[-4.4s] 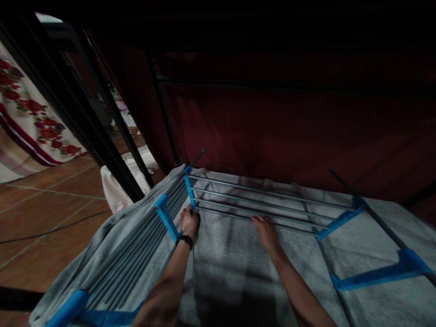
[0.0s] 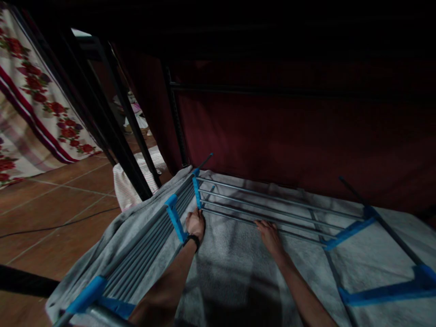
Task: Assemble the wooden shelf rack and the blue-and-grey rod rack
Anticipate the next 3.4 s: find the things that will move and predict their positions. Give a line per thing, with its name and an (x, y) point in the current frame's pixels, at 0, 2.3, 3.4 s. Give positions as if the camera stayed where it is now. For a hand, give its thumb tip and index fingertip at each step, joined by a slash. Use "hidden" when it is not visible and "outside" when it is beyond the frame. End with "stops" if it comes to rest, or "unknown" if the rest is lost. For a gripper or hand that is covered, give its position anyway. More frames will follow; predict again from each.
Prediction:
right hand: (260, 229)/(252, 222) (240, 228)/(233, 220) (225, 218)/(222, 215)

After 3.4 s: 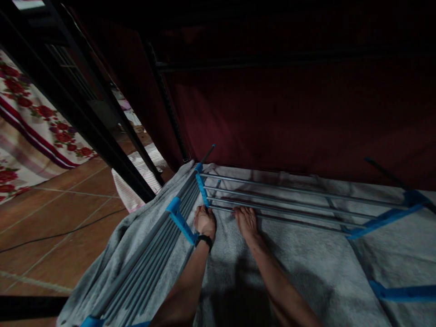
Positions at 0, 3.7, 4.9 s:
left hand: (209, 209)/(208, 209) (316, 194)/(334, 188) (364, 218)/(376, 211)
right hand: (234, 214)/(231, 211) (371, 217)/(377, 219) (373, 225)/(380, 209)

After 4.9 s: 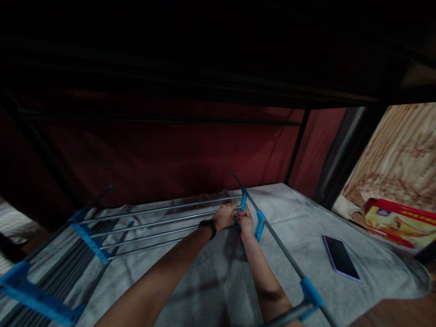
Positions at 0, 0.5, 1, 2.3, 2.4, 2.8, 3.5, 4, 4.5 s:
blue-and-grey rod rack: (174, 223) (169, 224) (167, 224) (161, 224) (161, 225) (162, 225) (162, 225) (167, 226) (163, 228)
left hand: (232, 214)/(238, 207) (236, 210)/(239, 209) (234, 211)/(238, 208) (229, 202)/(235, 197) (228, 202)/(235, 197) (230, 202)/(234, 198) (231, 200)/(234, 201) (215, 207)/(217, 206) (216, 207)/(217, 207)

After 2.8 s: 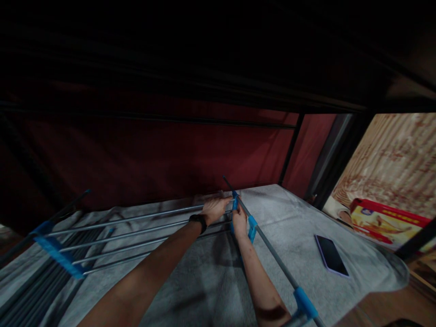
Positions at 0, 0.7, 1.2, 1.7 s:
left hand: (227, 204)/(232, 200) (228, 203)/(232, 203) (213, 210)/(214, 208) (213, 210)/(214, 209)

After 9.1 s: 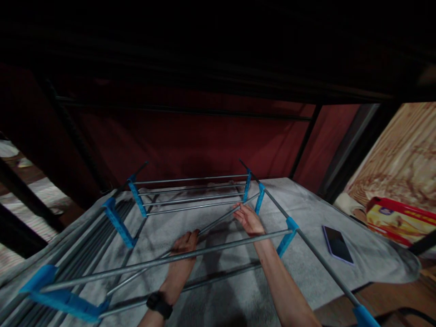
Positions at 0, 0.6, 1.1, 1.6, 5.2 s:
grey metal rod: (194, 235) (188, 223) (197, 213) (196, 211) (198, 235)
left hand: (192, 243)/(198, 233) (188, 228)/(196, 217) (188, 222)/(195, 211) (189, 220)/(195, 209) (180, 244)/(189, 235)

